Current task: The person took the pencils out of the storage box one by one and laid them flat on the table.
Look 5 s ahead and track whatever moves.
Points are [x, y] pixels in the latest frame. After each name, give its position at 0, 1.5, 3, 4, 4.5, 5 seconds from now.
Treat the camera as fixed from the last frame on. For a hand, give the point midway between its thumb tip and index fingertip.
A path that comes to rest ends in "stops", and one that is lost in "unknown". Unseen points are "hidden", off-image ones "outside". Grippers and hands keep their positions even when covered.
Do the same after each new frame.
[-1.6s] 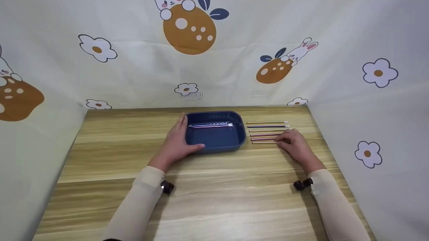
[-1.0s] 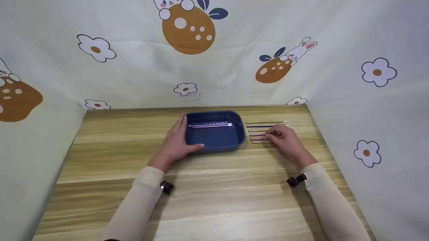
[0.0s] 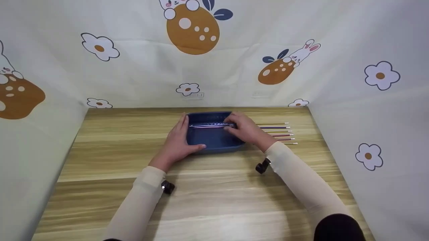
red striped pencil: [211, 127] [211, 128] [212, 130] [214, 131] [219, 131] [231, 133]
right hand: [221, 128] [214, 131] [214, 133] [217, 133] [224, 133] [236, 135]

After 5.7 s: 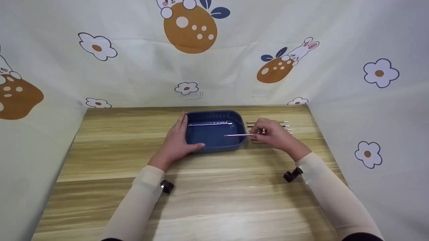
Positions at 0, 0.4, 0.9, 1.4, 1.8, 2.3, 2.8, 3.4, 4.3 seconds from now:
red striped pencil: [247, 135] [256, 137] [265, 140] [275, 143] [279, 145] [278, 145] [276, 146] stops
right hand: [250, 138] [259, 139] [267, 143] [276, 145] [278, 146] [277, 148] [276, 148] stops

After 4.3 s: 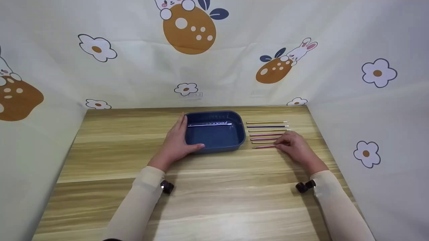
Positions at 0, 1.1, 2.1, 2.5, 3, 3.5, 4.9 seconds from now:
right hand: [273, 147] [234, 127] [210, 126] [211, 128] [212, 128] [212, 129] [211, 133]

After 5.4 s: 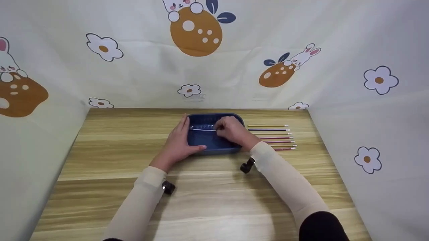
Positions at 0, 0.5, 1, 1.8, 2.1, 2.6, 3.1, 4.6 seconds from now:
blue striped pencil: [212, 130] [214, 131] [225, 134] [248, 142] [256, 144] [265, 147] [275, 152] [277, 154]
right hand: [213, 133] [219, 133] [231, 136] [253, 144] [260, 146] [269, 149] [280, 153] [278, 155]

